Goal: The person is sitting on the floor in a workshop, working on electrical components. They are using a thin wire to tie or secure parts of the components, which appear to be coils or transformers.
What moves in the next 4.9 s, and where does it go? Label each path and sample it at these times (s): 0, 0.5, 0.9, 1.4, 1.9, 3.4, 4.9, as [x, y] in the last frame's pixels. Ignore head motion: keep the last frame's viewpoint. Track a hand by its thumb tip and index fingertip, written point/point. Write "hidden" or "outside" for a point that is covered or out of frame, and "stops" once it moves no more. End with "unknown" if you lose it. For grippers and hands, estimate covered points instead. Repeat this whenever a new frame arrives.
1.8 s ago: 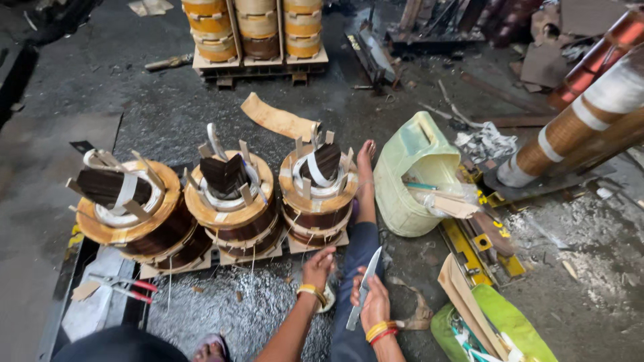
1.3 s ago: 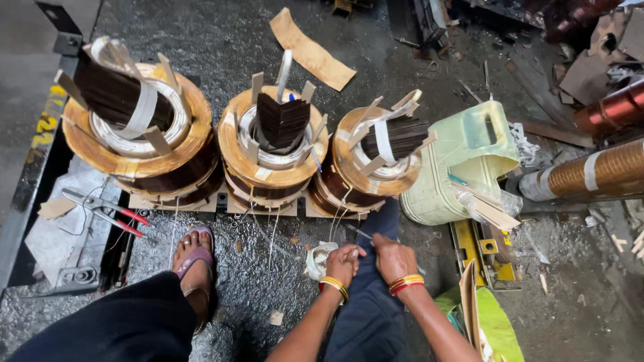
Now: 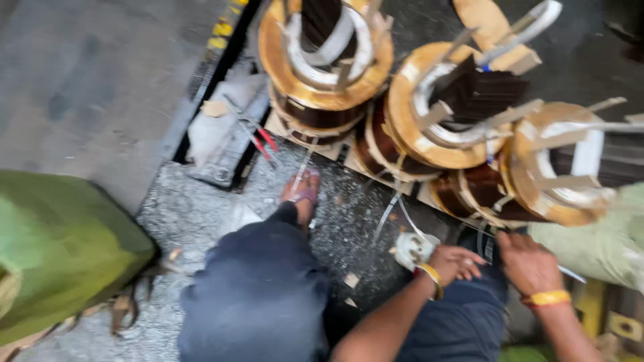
small steel knife: [533, 255] [544, 259] [519, 268] [488, 279] [508, 270] [530, 256] [509, 276]
thin coil lead wire: [481, 239] [494, 249] [488, 244] [476, 247] [484, 250] [479, 246] [474, 245]
left hand: [490, 249]/[504, 250] [505, 261]/[514, 266] [491, 254]/[490, 255] [479, 255]/[481, 258] [487, 262]/[487, 264] [468, 262]/[471, 270] [464, 261]/[471, 266]
right hand: [508, 255]/[502, 242] [518, 254]/[516, 247] [500, 268]/[498, 259] [491, 277]/[488, 267] [491, 263]/[492, 263] [504, 264]/[503, 256] [495, 273]/[493, 265]

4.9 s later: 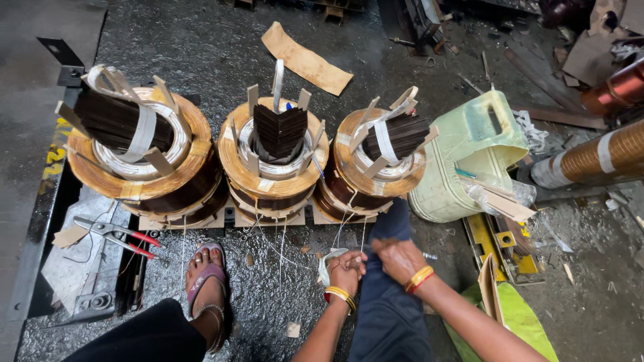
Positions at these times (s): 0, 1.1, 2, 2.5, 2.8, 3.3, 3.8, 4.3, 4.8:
small steel knife: [394, 248] [389, 259] [382, 253] [401, 236] [405, 261] [414, 275] [388, 254] [391, 232] [426, 273]
thin coil lead wire: [363, 237] [346, 237] [342, 233] [365, 237] [367, 239] [370, 241] [361, 240] [358, 236] [331, 228]
left hand: [362, 254]/[369, 256] [360, 268]/[360, 261] [345, 249]/[345, 249] [366, 260]/[366, 262] [359, 261]/[368, 264] [355, 245]/[354, 244] [358, 260]/[361, 258] [353, 258]/[358, 257] [344, 246]/[342, 226]
right hand: [385, 251]/[380, 245] [388, 252]/[385, 247] [381, 256]/[383, 261] [390, 238]/[384, 234] [404, 267]/[400, 274] [416, 274]/[415, 276] [391, 255]/[388, 249] [383, 238]/[381, 233] [426, 274]/[419, 276]

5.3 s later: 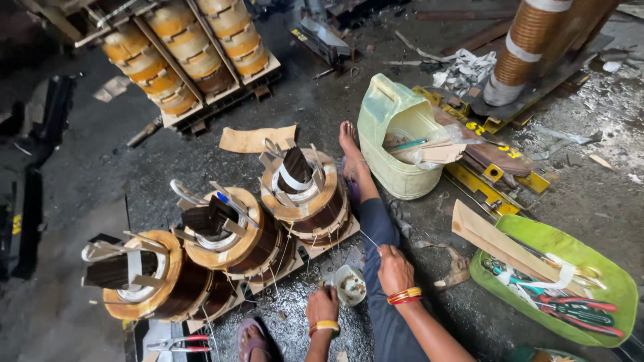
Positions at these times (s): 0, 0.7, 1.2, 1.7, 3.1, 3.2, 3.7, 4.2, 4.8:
small steel knife: [382, 250] [347, 282] [335, 284] [325, 286] [342, 265] [337, 264] [337, 271] [336, 239] [334, 283]
thin coil lead wire: [320, 269] [304, 270] [300, 271] [302, 271] [299, 259] [308, 262] [303, 265] [301, 267] [292, 272]
left hand: [332, 285]/[332, 292] [323, 293]/[330, 294] [316, 290]/[321, 294] [321, 296]/[325, 296] [292, 280]/[297, 274] [301, 281]/[306, 279] [322, 296]/[330, 292] [322, 295]/[326, 293] [322, 285]/[325, 283]
right hand: [383, 252]/[382, 251] [351, 287]/[346, 283] [332, 263]/[330, 261] [336, 274]/[323, 271] [344, 268]/[344, 266] [338, 265]/[339, 262] [339, 270]/[340, 270] [333, 255]/[335, 249] [339, 286]/[335, 282]

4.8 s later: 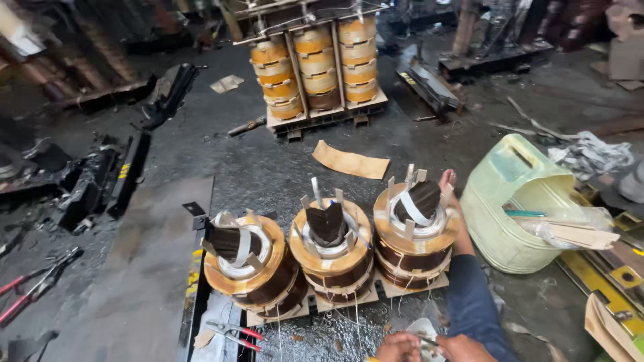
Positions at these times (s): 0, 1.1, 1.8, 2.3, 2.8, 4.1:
small steel knife: [437, 344] [441, 332] [435, 348] [437, 345] [467, 330] [479, 341]
left hand: [425, 342]/[429, 340] [416, 350]/[421, 359] [418, 355]/outside [420, 353]/[428, 361] [411, 334]/[413, 315] [417, 333]/[428, 335]
right hand: [443, 350]/[437, 344] [451, 329]/[445, 323] [450, 337]/[440, 329] [444, 347]/[443, 347] [463, 328]/[467, 339] [470, 329]/[469, 341]

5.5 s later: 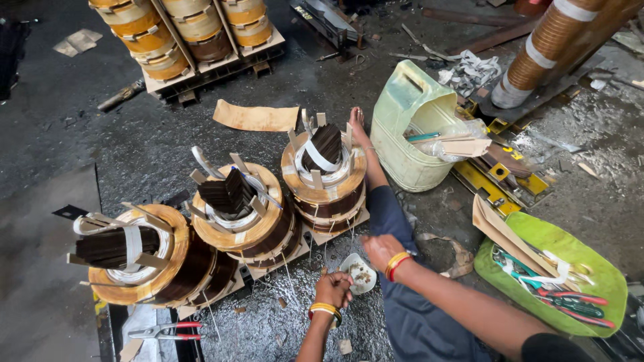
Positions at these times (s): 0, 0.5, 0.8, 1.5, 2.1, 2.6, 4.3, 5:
small steel knife: [368, 242] [354, 275] [370, 234] [366, 254] [366, 254] [366, 254] hidden [385, 254]
thin coil lead wire: [325, 253] [324, 257] [325, 256] [325, 257] [326, 252] [328, 247] hidden [343, 244]
left hand: [348, 280]/[352, 284] [346, 280]/[353, 282] [348, 279]/[353, 283] [348, 286]/[351, 285] [354, 289]/[354, 283] [337, 268]/[330, 253] [348, 262]/[339, 252] [362, 266]/[369, 273]
right hand: [368, 247]/[366, 245] [369, 263]/[361, 259] [368, 242]/[370, 232] [370, 261]/[362, 254] [374, 233]/[374, 231] [370, 258]/[370, 253] [456, 276]/[451, 279] [397, 258]/[388, 251]

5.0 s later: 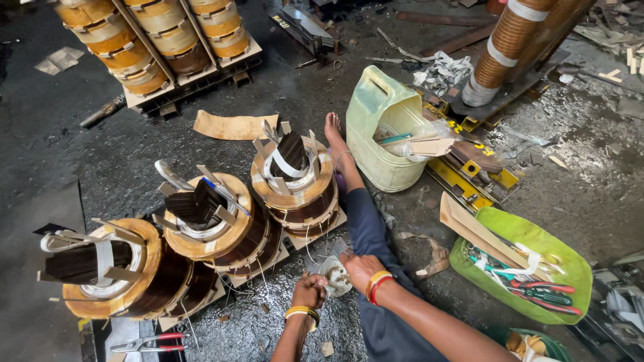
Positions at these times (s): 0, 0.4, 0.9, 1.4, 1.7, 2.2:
small steel knife: [346, 260] [335, 265] [354, 267] [373, 274] stops
left hand: [325, 273]/[331, 280] [321, 275]/[327, 282] [321, 287]/[323, 283] outside outside outside
right hand: [357, 264]/[349, 257] [348, 263]/[340, 260] [360, 269]/[358, 268] [344, 271]/[346, 272] stops

